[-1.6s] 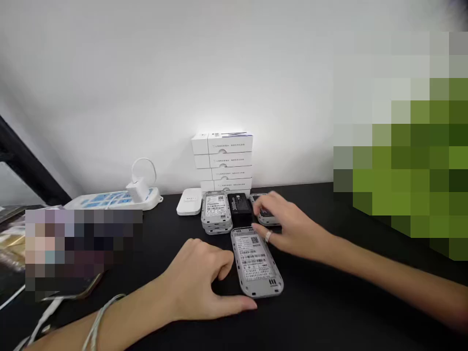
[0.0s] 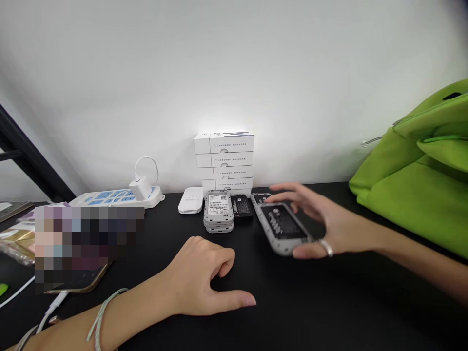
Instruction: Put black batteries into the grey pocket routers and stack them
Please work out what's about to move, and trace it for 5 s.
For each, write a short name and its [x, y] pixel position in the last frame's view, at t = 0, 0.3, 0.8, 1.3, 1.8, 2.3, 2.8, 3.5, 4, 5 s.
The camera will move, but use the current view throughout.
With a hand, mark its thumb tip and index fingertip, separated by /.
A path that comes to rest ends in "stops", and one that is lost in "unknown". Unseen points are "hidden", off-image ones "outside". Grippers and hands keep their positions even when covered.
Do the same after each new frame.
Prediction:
grey pocket router: [283, 227] [296, 206] [292, 211] stops
grey pocket router: [218, 206] [218, 206] [218, 206] [217, 205] [258, 253] [254, 265] [254, 265] [254, 264] [262, 271] [323, 254]
black 3000mAh battery: [282, 222] [295, 203] [291, 207] stops
black 3000mAh battery: [241, 205] [241, 205] [241, 205] [241, 205] [241, 205] [241, 205] [247, 210] [253, 260] [261, 265] [323, 250]
left hand: [254, 300]/[218, 278] [253, 302]/[218, 279] [241, 272]/[216, 278] [239, 270]/[214, 279] [256, 305]/[217, 278] [258, 312]/[217, 279] [256, 312]/[216, 280] [254, 308]/[216, 278] [256, 316]/[219, 279] [244, 271]/[218, 278]
right hand: [296, 255]/[271, 191] [301, 219]/[289, 184] [285, 194]/[284, 187] [225, 206]/[236, 200] [269, 250]/[288, 250] [253, 223]/[256, 209] [244, 226]/[241, 194] [257, 303]/[243, 239] [267, 330]/[239, 237] [313, 279]/[279, 231]

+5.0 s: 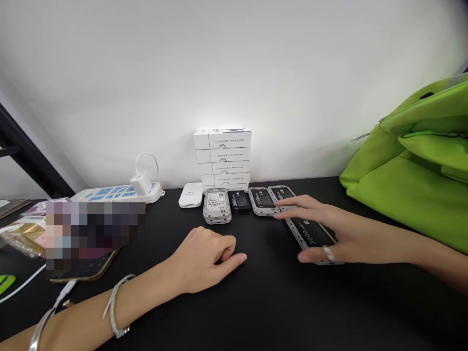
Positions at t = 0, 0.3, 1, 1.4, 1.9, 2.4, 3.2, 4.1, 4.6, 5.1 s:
grey pocket router: [313, 237] [316, 254] stops
grey pocket router: [216, 203] [216, 203] [254, 238] [253, 248] [253, 249] [254, 252] [261, 252] [276, 238] stops
grey pocket router: hidden hidden [217, 208] [217, 208] [217, 208] [217, 208] [217, 208] [217, 208] [213, 211] [244, 236]
black 3000mAh battery: [312, 233] [309, 242] stops
black 3000mAh battery: [238, 199] [238, 199] [238, 199] [238, 199] [241, 201] [251, 226] [261, 247] [277, 237] stops
left hand: [243, 256]/[219, 262] [235, 249]/[218, 262] [254, 278]/[216, 265] [255, 285]/[219, 264] [255, 287]/[218, 263] [255, 285]/[219, 262] [256, 288]/[220, 264] [236, 252]/[218, 263] [236, 252]/[217, 263] [227, 231]/[213, 252]
right hand: [304, 260]/[274, 220] [222, 221]/[215, 189] [262, 271]/[241, 198] [264, 276]/[241, 210] [239, 216]/[231, 190] [255, 248]/[246, 203] [266, 293]/[239, 221] [242, 234]/[227, 209] [209, 230]/[203, 199] [246, 270]/[231, 208]

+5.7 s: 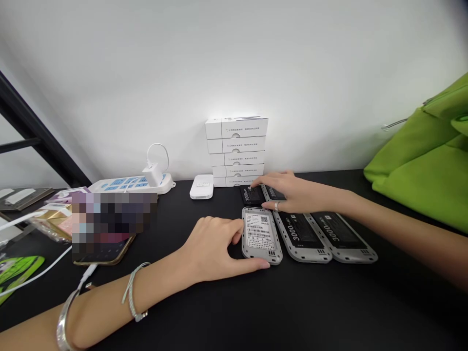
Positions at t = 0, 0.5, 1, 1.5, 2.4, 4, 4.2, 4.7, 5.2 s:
grey pocket router: [301, 235] [301, 235] [301, 235] [301, 235] [301, 235] [302, 233] [299, 236] [265, 248] [261, 240]
grey pocket router: [260, 235] [263, 237] [262, 236] [261, 236] [306, 186] stops
black 3000mAh battery: [300, 230] [300, 230] [300, 230] [300, 230] [300, 230] [301, 228] [300, 232] [265, 244] [258, 227]
black 3000mAh battery: [252, 195] [256, 195] [261, 228] [261, 232] [306, 183] stops
left hand: [270, 265]/[231, 245] [270, 274]/[228, 249] [270, 272]/[228, 249] [268, 264]/[229, 251] [247, 226]/[224, 244] [245, 247]/[231, 253] [246, 248]/[230, 254] [272, 307]/[252, 226] [263, 273]/[239, 224]
right hand: [262, 204]/[253, 189] [254, 206]/[249, 178] [268, 251]/[259, 205] [275, 287]/[250, 215] [308, 203]/[296, 167] [312, 277]/[302, 235] [318, 278]/[293, 230] [267, 294]/[251, 239] [250, 257]/[243, 217]

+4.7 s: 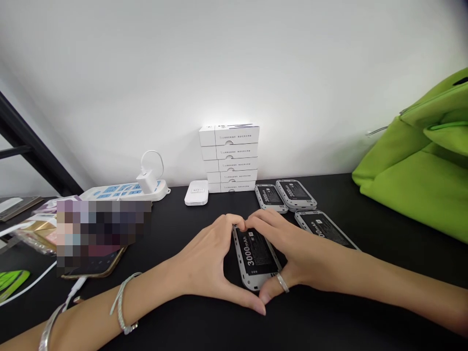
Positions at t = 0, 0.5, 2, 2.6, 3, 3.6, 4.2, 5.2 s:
grey pocket router: [256, 255] [252, 248] [226, 204] [224, 203] [224, 203] [224, 203] hidden hidden
grey pocket router: [295, 192] [295, 192] [295, 192] [295, 192] [295, 192] [295, 192] hidden [279, 215]
grey pocket router: [270, 197] [270, 197] [270, 198] [265, 257] [264, 265] [241, 232] [225, 205] [223, 197]
black 3000mAh battery: [257, 252] [249, 235] [244, 198] [244, 198] [244, 198] hidden hidden hidden
black 3000mAh battery: [295, 190] [295, 190] [295, 190] [295, 190] [295, 190] hidden hidden [279, 209]
black 3000mAh battery: [269, 195] [269, 195] [270, 195] [263, 251] [262, 258] [244, 221] [246, 195] [244, 198]
left hand: [265, 315]/[245, 233] [256, 281]/[232, 232] [226, 224]/[232, 206] [271, 310]/[254, 219] [263, 317]/[254, 229] [245, 258]/[224, 218] [227, 219]/[215, 193] [245, 245]/[238, 210]
right hand: [258, 303]/[244, 246] [242, 265]/[236, 224] [273, 218]/[260, 184] [268, 293]/[255, 241] [261, 281]/[263, 238] [247, 224]/[253, 198] [251, 202]/[253, 189] [290, 243]/[272, 202]

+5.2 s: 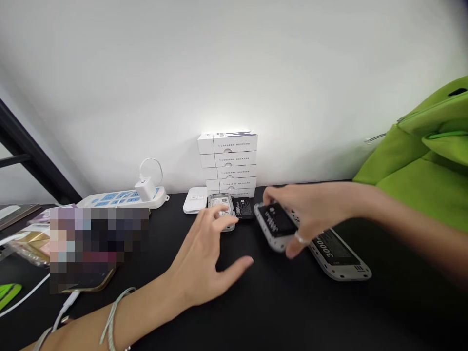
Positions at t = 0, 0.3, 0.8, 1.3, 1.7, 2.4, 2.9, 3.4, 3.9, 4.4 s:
grey pocket router: [296, 208] [296, 208] [296, 208] [296, 208] [296, 208] [289, 204] [267, 259] [259, 270] [218, 211] [220, 203]
grey pocket router: [278, 224] [257, 269] [247, 257] [221, 218] [220, 209] [219, 205] [219, 205] [219, 205] hidden hidden
black 3000mAh battery: hidden [293, 202] [293, 202] hidden hidden [288, 200] [263, 253] [256, 256] [244, 187] [244, 202]
black 3000mAh battery: [277, 220] [256, 264] [250, 250] [248, 197] [243, 204] [240, 203] [240, 203] [240, 203] hidden hidden
left hand: [244, 256]/[236, 220] [273, 334]/[252, 232] [254, 293]/[235, 229] [231, 235]/[213, 204] [222, 219]/[217, 194] [223, 224]/[216, 197] [268, 314]/[245, 230] [259, 310]/[234, 227] [229, 231]/[206, 197] [222, 213]/[214, 190]
right hand: [290, 255]/[271, 211] [259, 311]/[249, 255] [246, 270]/[253, 235] [248, 191]/[252, 187] [244, 217]/[242, 200] [281, 220]/[276, 193] [267, 300]/[256, 240] [234, 256]/[255, 230] [243, 191]/[255, 177] [244, 202]/[258, 199]

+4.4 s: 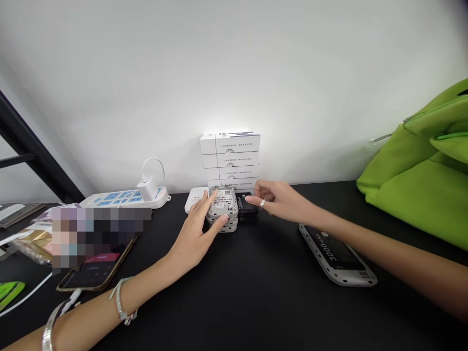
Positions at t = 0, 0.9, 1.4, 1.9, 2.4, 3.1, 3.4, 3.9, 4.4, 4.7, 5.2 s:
grey pocket router: [337, 254] [267, 277] [235, 223] [225, 198] [222, 196] [222, 195] [222, 195] [222, 195] [244, 203] [275, 245] [267, 254]
black 3000mAh battery: [336, 250] [264, 269] [255, 203] [248, 200] stops
left hand: [225, 214]/[217, 190] [270, 330]/[250, 236] [245, 252]/[218, 203] [222, 211]/[219, 192] [220, 213]/[216, 195] [247, 266]/[232, 275] [246, 265]/[232, 274] [245, 266]/[232, 274] [248, 268]/[230, 273] [270, 300]/[235, 275] [262, 290]/[235, 275]
right hand: [247, 203]/[261, 201] [240, 273]/[257, 250] [267, 207]/[279, 180] [249, 211]/[252, 203] [275, 223]/[285, 223] [273, 234]/[295, 244] [273, 234]/[295, 244] [254, 198]/[274, 200] [252, 197]/[271, 192] [286, 239]/[308, 240] [258, 211]/[277, 211]

